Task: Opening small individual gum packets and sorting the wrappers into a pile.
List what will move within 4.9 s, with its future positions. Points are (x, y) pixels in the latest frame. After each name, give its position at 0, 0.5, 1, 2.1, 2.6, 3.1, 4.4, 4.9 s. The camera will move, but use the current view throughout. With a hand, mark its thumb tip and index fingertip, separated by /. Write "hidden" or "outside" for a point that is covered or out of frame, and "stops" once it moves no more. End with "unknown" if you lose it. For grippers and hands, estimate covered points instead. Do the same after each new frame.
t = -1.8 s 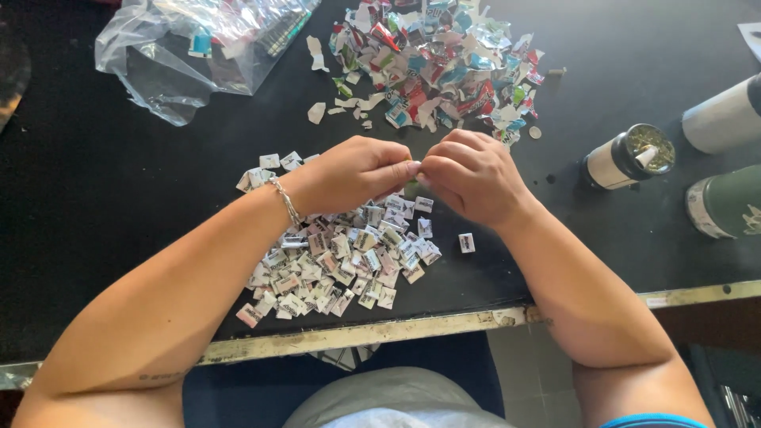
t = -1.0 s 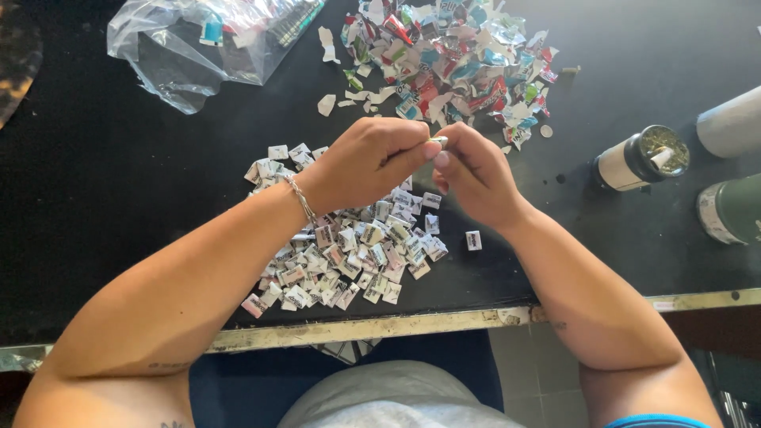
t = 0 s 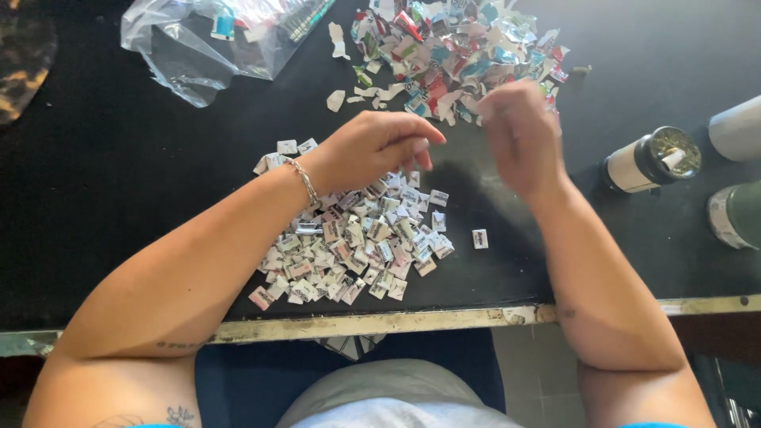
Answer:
blue gum packet: (224, 25) (224, 25) (229, 12) (244, 115) (469, 233) (420, 44) (505, 109) (462, 83)
left hand: (424, 141)/(441, 146) (281, 55)/(277, 58) (260, 44)/(261, 23) (202, 108)/(188, 112) (400, 169)/(379, 193) (408, 108)/(421, 106) (402, 83)/(409, 64) (439, 110)/(441, 105)
right hand: (493, 112)/(484, 112) (534, 70)/(530, 70) (475, 103)/(478, 109) (425, 165)/(430, 162) (418, 194)/(426, 141) (400, 66)/(413, 41) (505, 140)/(508, 130) (457, 131)/(444, 128)

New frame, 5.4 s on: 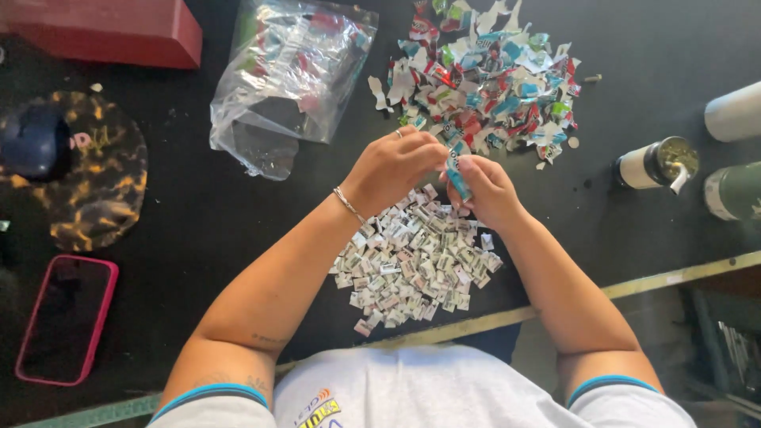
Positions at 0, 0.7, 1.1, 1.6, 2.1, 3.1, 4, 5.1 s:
blue gum packet: (458, 172) (430, 175) (443, 174) (449, 168) (439, 170) (446, 171) (445, 166) (456, 194)
left hand: (441, 156)/(443, 164) (410, 127)/(414, 125) (421, 146)/(428, 122) (430, 169)/(431, 164) (421, 164)/(423, 164) (438, 162)/(446, 162) (438, 164)/(434, 168) (441, 182)/(440, 187)
right hand: (462, 158)/(455, 184) (437, 177)/(429, 179) (431, 186)/(434, 172) (440, 172)/(440, 171) (443, 174)/(439, 175) (444, 178)/(452, 167) (435, 179)/(446, 157) (461, 175)/(452, 206)

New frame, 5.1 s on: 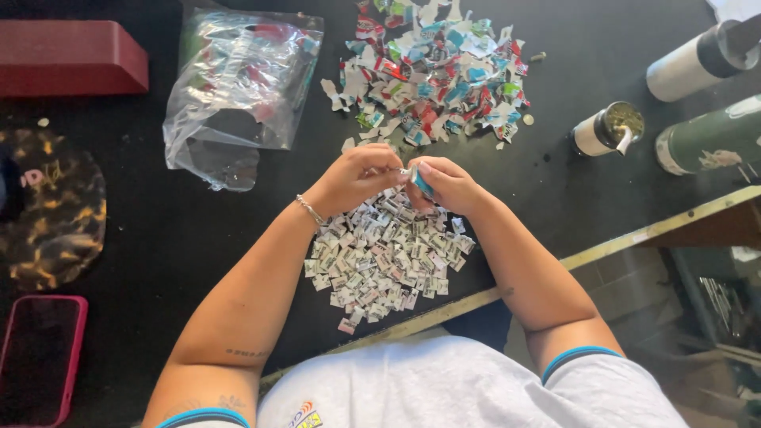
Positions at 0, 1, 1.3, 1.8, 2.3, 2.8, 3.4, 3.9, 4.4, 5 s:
blue gum packet: (419, 180) (402, 158) (401, 162) (401, 162) (405, 167) (404, 167) (396, 151) (399, 160) (400, 155) (405, 153)
left hand: (402, 171)/(402, 175) (399, 158)/(401, 150) (397, 163)/(395, 160) (400, 155)/(399, 156) (379, 136)/(386, 123) (375, 132)/(378, 112) (383, 135)/(386, 145) (387, 143)/(394, 154) (381, 139)/(387, 159) (391, 151)/(400, 155)
right hand: (421, 161)/(417, 193) (406, 160)/(403, 153) (404, 164)/(403, 153) (402, 166)/(402, 161) (408, 165)/(408, 148) (407, 167)/(406, 154) (406, 158)/(402, 160) (401, 176)/(419, 190) (418, 158)/(416, 174) (404, 162)/(402, 138)

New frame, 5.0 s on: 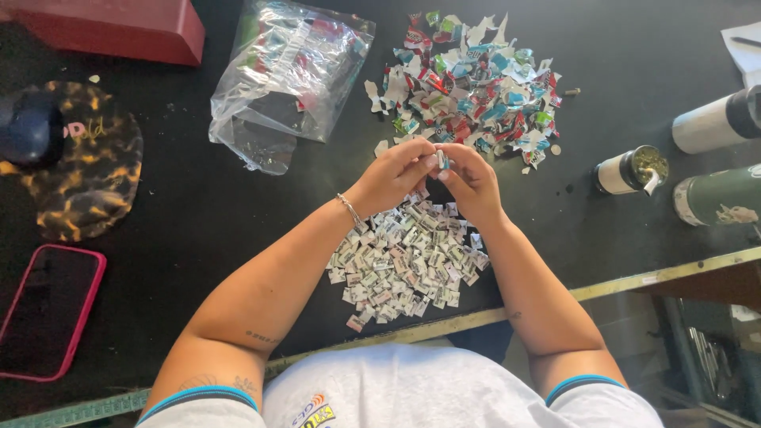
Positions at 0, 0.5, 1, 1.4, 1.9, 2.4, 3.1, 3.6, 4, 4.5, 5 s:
left hand: (430, 158)/(437, 163) (427, 158)/(426, 159) (435, 157)/(435, 152) (434, 156)/(432, 158) (432, 149)/(431, 149) (429, 150)/(430, 151) (437, 163)/(437, 159) (434, 150)/(433, 149) (438, 152)/(431, 152) (428, 149)/(422, 151) (426, 145)/(426, 142)
right hand: (438, 171)/(440, 148) (454, 156)/(443, 152) (445, 160)/(446, 146) (426, 175)/(436, 153) (442, 173)/(445, 153) (435, 178)/(435, 168) (428, 182)/(439, 169) (427, 168)/(444, 155) (428, 166)/(448, 152) (432, 168)/(438, 157) (436, 165)/(440, 155)

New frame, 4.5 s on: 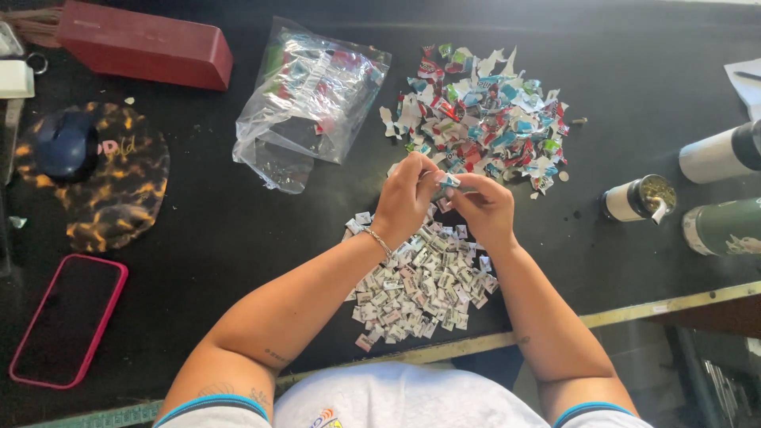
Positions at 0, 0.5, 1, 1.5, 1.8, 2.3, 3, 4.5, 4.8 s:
blue gum packet: (448, 182) (449, 180) (447, 187) (444, 195) (447, 196) (449, 192) (443, 194) (438, 211) (446, 201)
left hand: (438, 173)/(433, 176) (437, 170)/(437, 167) (446, 177)/(447, 176) (445, 177)/(451, 178) (445, 176)/(448, 183) (440, 172)/(446, 182) (440, 170)/(439, 176) (413, 145)/(418, 154) (448, 186)/(443, 179)
right hand: (441, 192)/(447, 181) (445, 189)/(449, 180) (443, 193)/(446, 192) (449, 193)/(447, 191) (453, 199)/(448, 194) (453, 198)/(449, 189) (437, 212)/(442, 191) (434, 216)/(441, 206) (442, 199)/(446, 195)

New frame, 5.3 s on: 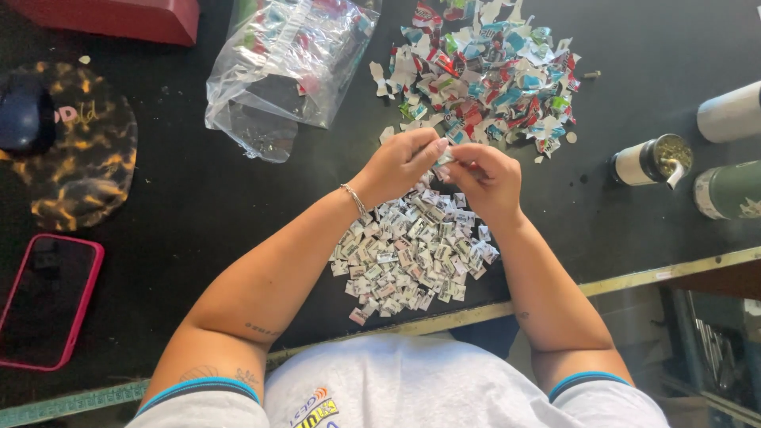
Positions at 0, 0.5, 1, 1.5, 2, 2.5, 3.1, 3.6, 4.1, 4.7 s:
blue gum packet: (445, 158) (437, 173) (454, 147) (447, 152) hidden hidden hidden hidden hidden hidden
pile of torn colorful wrappers: (484, 74) (484, 74) (484, 74) (484, 74) (484, 74) (492, 79) (513, 61) (497, 54) (481, 59) (486, 91)
single white wrapped gum piece: hidden hidden hidden hidden hidden hidden (565, 206) (565, 206) (565, 206) (525, 209)
left hand: (441, 143)/(436, 164) (434, 132)/(434, 156) (442, 141)/(450, 140) (436, 132)/(436, 142) (384, 95)/(396, 92) (437, 147)/(448, 109) (460, 107)/(459, 53) (462, 111)/(463, 37) (445, 152)/(462, 99) (365, 231)/(380, 190)
right hand: (445, 165)/(453, 149) (443, 175)/(440, 175) (451, 153)/(459, 145) (457, 156)/(459, 151) (429, 175)/(418, 164) (413, 219)/(398, 211) (567, 107)/(564, 101) (515, 63)/(534, 46) (586, 74)/(577, 68) (505, 218)/(509, 214)

